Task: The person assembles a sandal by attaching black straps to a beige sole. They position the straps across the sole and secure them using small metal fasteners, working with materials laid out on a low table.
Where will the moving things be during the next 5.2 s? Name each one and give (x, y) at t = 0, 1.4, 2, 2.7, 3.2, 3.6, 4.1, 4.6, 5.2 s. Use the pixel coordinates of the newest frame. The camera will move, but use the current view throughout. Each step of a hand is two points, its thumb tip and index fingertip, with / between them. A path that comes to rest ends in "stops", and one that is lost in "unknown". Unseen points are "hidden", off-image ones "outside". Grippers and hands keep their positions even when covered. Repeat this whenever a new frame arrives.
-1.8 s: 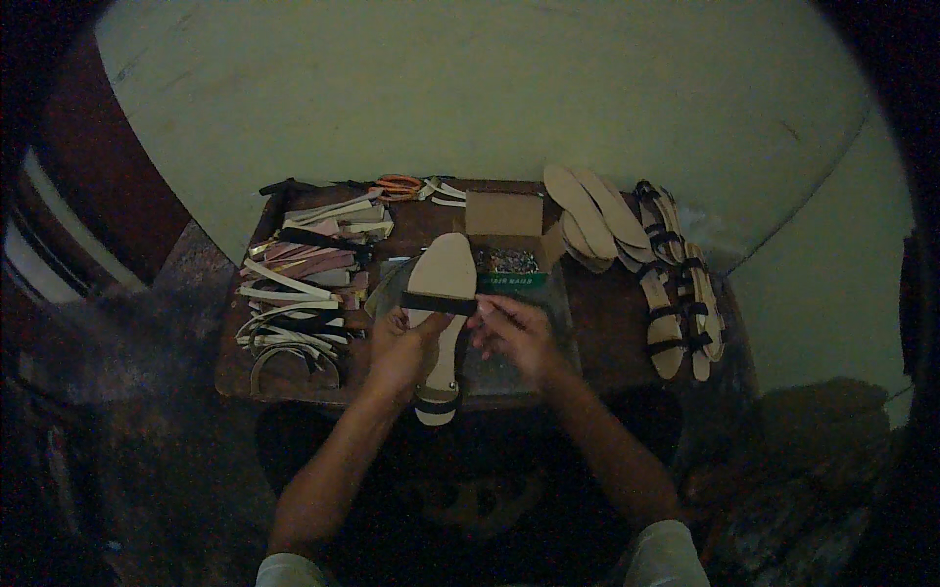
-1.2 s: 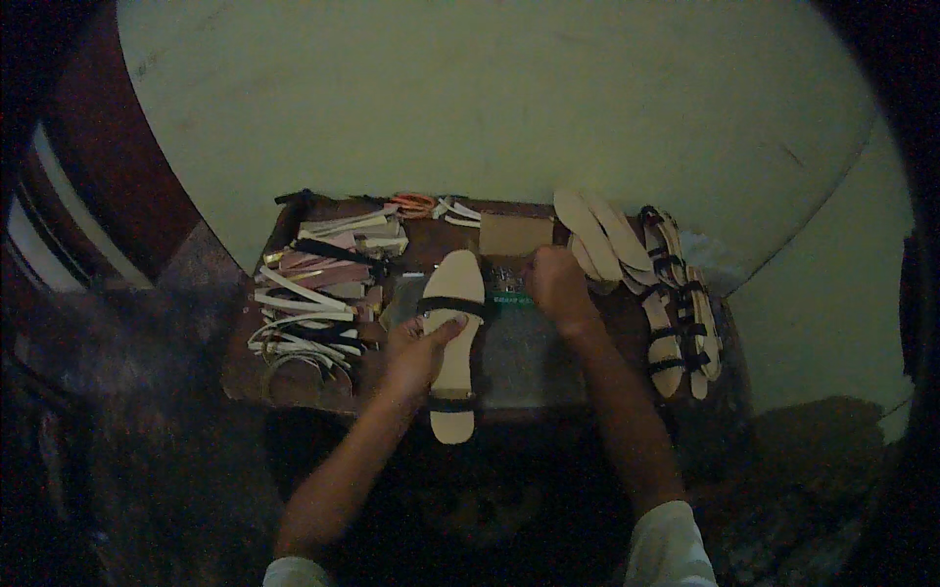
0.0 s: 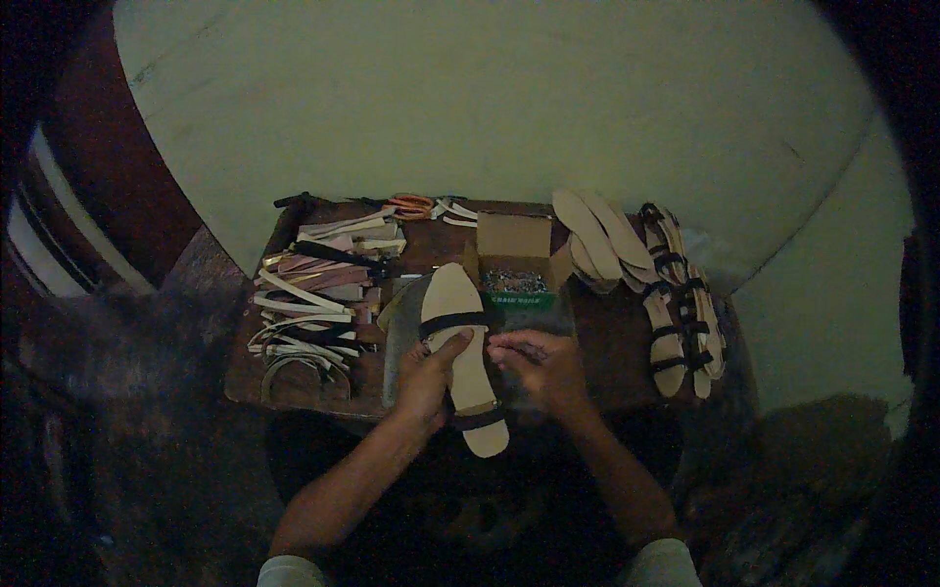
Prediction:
beige sandal sole with black straps: (466, 360) (474, 359) (475, 359) (473, 357) (475, 357) (480, 356) stops
left hand: (469, 334)/(470, 334) (476, 350)/(475, 338) (478, 350)/(477, 341) (477, 345)/(477, 336) (479, 348)/(474, 334) (483, 352)/(475, 332) (483, 347)/(478, 333) (485, 349)/(481, 337) (492, 353)/(485, 340)
right hand: (499, 354)/(497, 347) (493, 354)/(493, 342) (498, 350)/(500, 340) (497, 344)/(499, 336) (498, 341)/(498, 339) (504, 338)/(508, 313) (503, 341)/(503, 323) stops

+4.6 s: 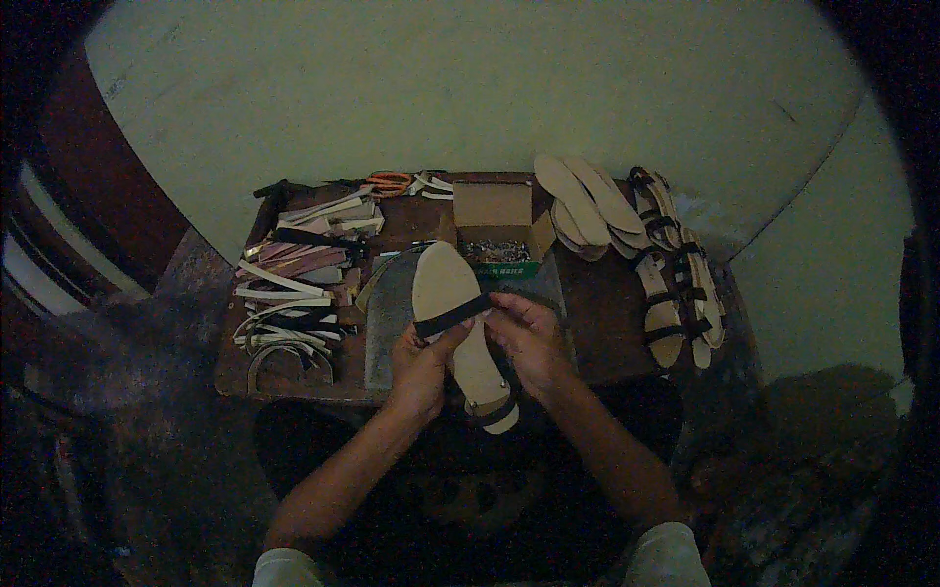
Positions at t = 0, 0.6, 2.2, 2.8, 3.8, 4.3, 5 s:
beige sandal sole with black straps: (464, 338) (469, 336) (472, 359) (477, 346) (486, 353) (484, 354) (470, 317)
left hand: (468, 324)/(464, 312) (475, 329)/(468, 315) (471, 329)/(464, 319) (428, 300)/(431, 299) (404, 273)/(429, 272) (408, 283)/(431, 285) (410, 296)/(404, 287)
right hand: (487, 315)/(486, 298) (494, 314)/(487, 297) (483, 335)/(483, 314) (485, 320)/(490, 301) (491, 329)/(491, 311) (489, 329)/(487, 314) (483, 321)/(482, 297)

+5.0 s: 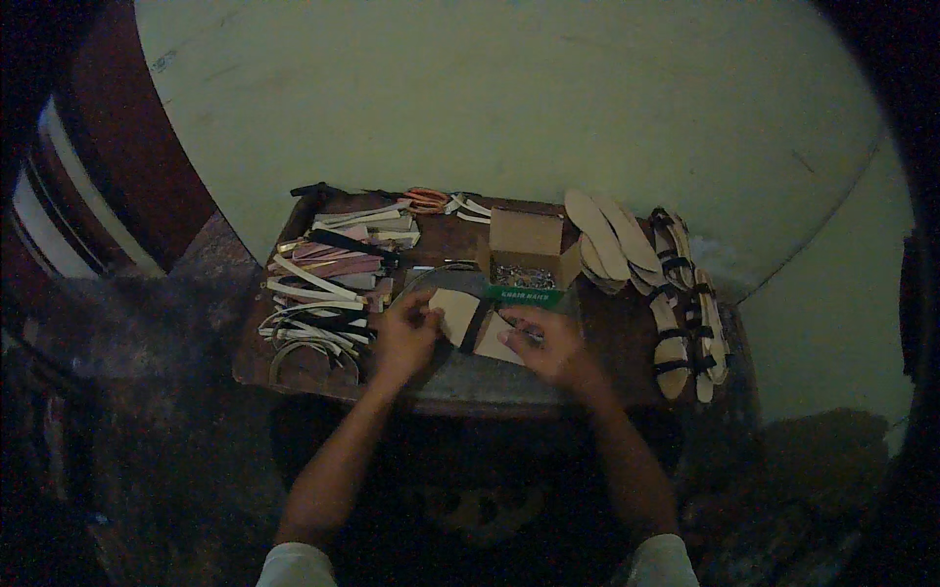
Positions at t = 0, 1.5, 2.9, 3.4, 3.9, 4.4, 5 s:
beige sandal sole with black straps: (495, 335) (497, 339) (497, 339) (493, 334) (509, 374) (506, 387) (506, 385)
black strap with beige underside: hidden (524, 296) (440, 282) (448, 283) (519, 295) (529, 307) (537, 303)
left hand: (442, 308)/(436, 299) (478, 335)/(473, 324) (439, 330)/(426, 324) (445, 328)/(430, 322) (471, 333)/(462, 321) (473, 337)/(473, 325) (481, 346)/(480, 317)
right hand: (509, 339)/(509, 317) (515, 330)/(517, 307) (483, 294)/(482, 269) (477, 332)/(484, 306) (523, 324)/(524, 317) (523, 330)/(526, 331) (526, 319)/(529, 329)

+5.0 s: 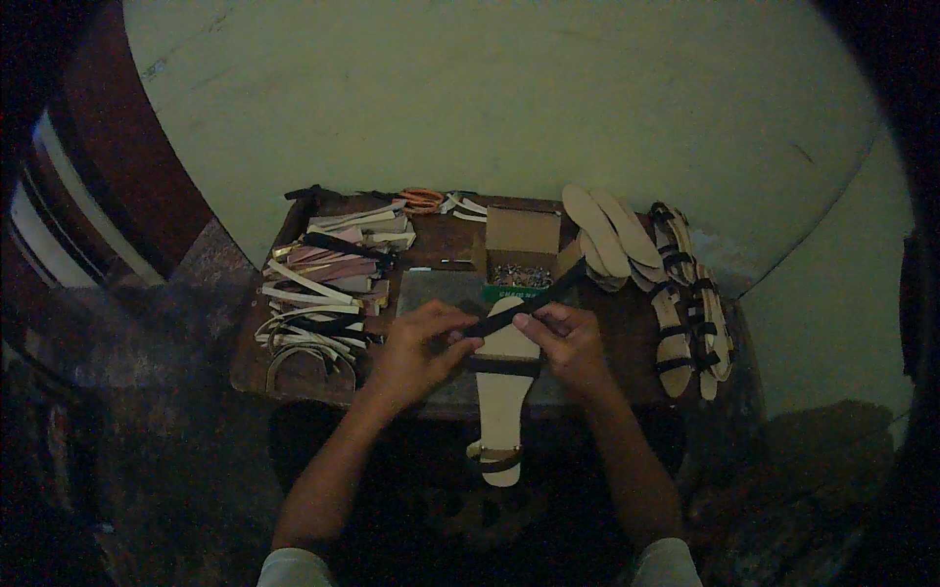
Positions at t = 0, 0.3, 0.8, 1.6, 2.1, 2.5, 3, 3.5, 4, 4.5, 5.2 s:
beige sandal sole with black straps: (502, 389) (497, 393) (498, 393) (503, 389) (501, 389) (500, 390) (496, 392) (504, 442) (495, 378) stops
black strap with beige underside: (532, 304) (514, 275) (419, 285) (417, 303) (415, 310) (414, 308) (416, 314) (458, 311) (502, 307) (485, 322) (488, 311)
left hand: (475, 350)/(473, 319) (474, 346)/(471, 328) (454, 319)/(456, 322) (467, 331)/(468, 327) (469, 331)/(471, 332) (468, 330)/(470, 325) (482, 342)/(470, 324) (475, 356)/(474, 343) (465, 330)/(443, 296) (462, 329)/(446, 297) (465, 329)/(454, 302)
right hand: (521, 320)/(524, 330) (516, 323)/(512, 318) (519, 320)/(516, 315) (522, 319)/(522, 314) (519, 320)/(520, 315) (520, 319)/(521, 315) (516, 320)/(515, 316) (455, 346)/(460, 305) (543, 298)/(559, 277) (521, 322)/(514, 291) (523, 322)/(519, 302)

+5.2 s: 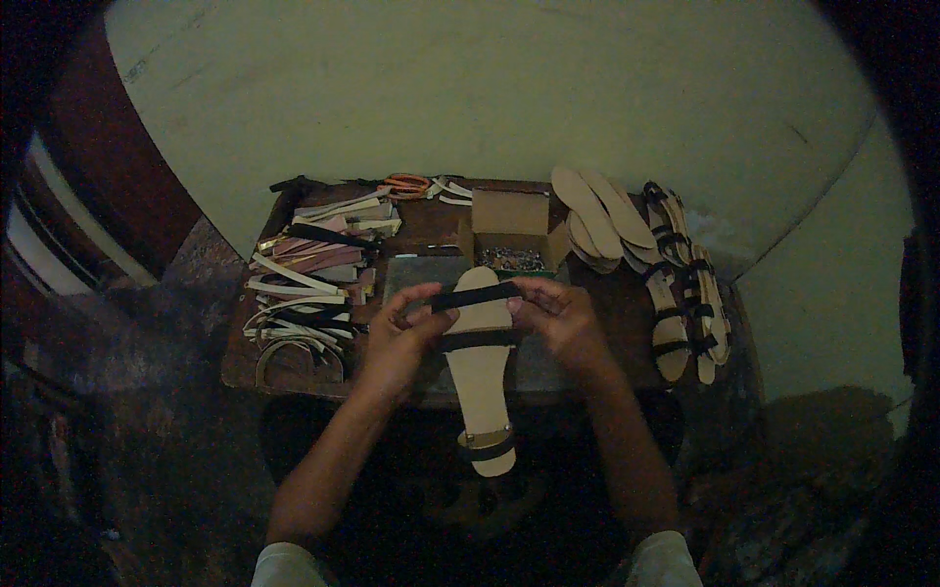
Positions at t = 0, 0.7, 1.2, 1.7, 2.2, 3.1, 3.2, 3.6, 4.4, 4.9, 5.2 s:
beige sandal sole with black straps: (479, 371) (479, 375) (482, 373) (476, 370) (474, 371) (486, 367) (489, 368) (499, 370) (460, 368) (483, 364) (468, 366)
black strap with beige underside: (476, 296) (484, 304) (483, 297) (476, 305) (476, 300) (489, 300) (491, 309) (493, 308) (474, 304) (481, 305) (471, 304)
left hand: (452, 315)/(440, 288) (455, 320)/(454, 299) (456, 320)/(454, 309) (456, 319)/(459, 313) (457, 316)/(460, 312) (448, 303)/(461, 311) (456, 311)/(461, 313) (467, 326)/(472, 319) (453, 313)/(461, 308) (462, 321)/(468, 316) (453, 317)/(460, 313)
right hand: (512, 307)/(508, 286) (525, 323)/(521, 302) (516, 316)/(516, 289) (511, 321)/(509, 296) (511, 317)/(509, 290) (517, 314)/(511, 292) (518, 315)/(513, 292) (519, 313)/(514, 291) (501, 321)/(500, 299) (506, 313)/(511, 296) (502, 318)/(505, 304)

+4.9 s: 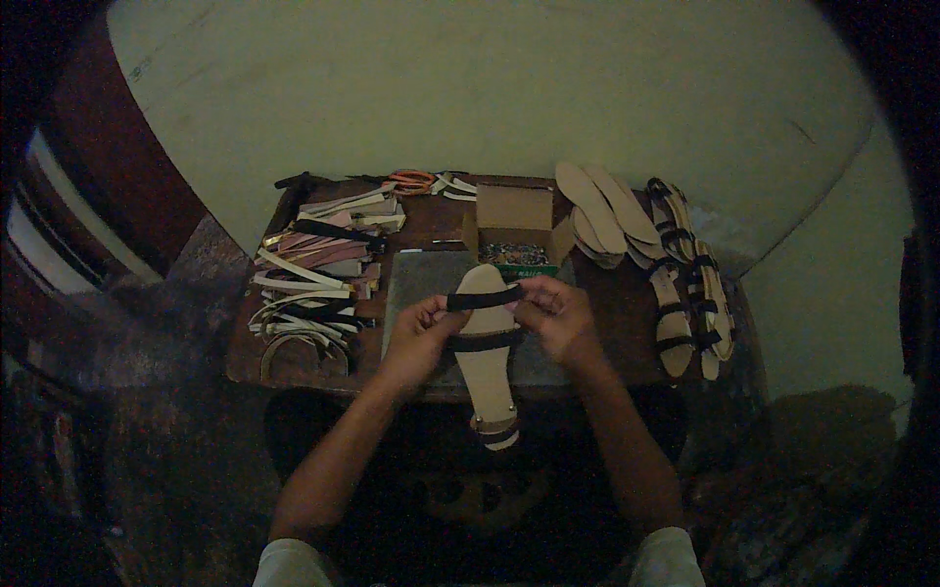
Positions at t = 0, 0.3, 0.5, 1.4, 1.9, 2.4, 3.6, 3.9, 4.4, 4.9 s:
beige sandal sole with black straps: (486, 358) (472, 359) (463, 357) (467, 380) (465, 381) (459, 365) (461, 374) (463, 376) (452, 369) (455, 372)
black strap with beige underside: (485, 299) (475, 298) (468, 294) (498, 323) (496, 318) (471, 299) (487, 329) (498, 333) (477, 307) (475, 306)
left hand: (466, 315)/(472, 310) (457, 311)/(463, 307) (451, 303)/(456, 300) (477, 326)/(480, 321) (474, 320)/(482, 320) (453, 304)/(461, 305) (479, 330)/(479, 318) (479, 333)/(481, 326) (456, 311)/(460, 312) (457, 310)/(460, 313)
right hand: (510, 307)/(514, 290) (505, 312)/(508, 298) (504, 302)/(502, 303) (510, 312)/(508, 300) (509, 309)/(510, 297) (510, 318)/(505, 293) (495, 334)/(479, 308) (515, 325)/(497, 303) (526, 246)/(526, 238) (526, 252)/(528, 248)

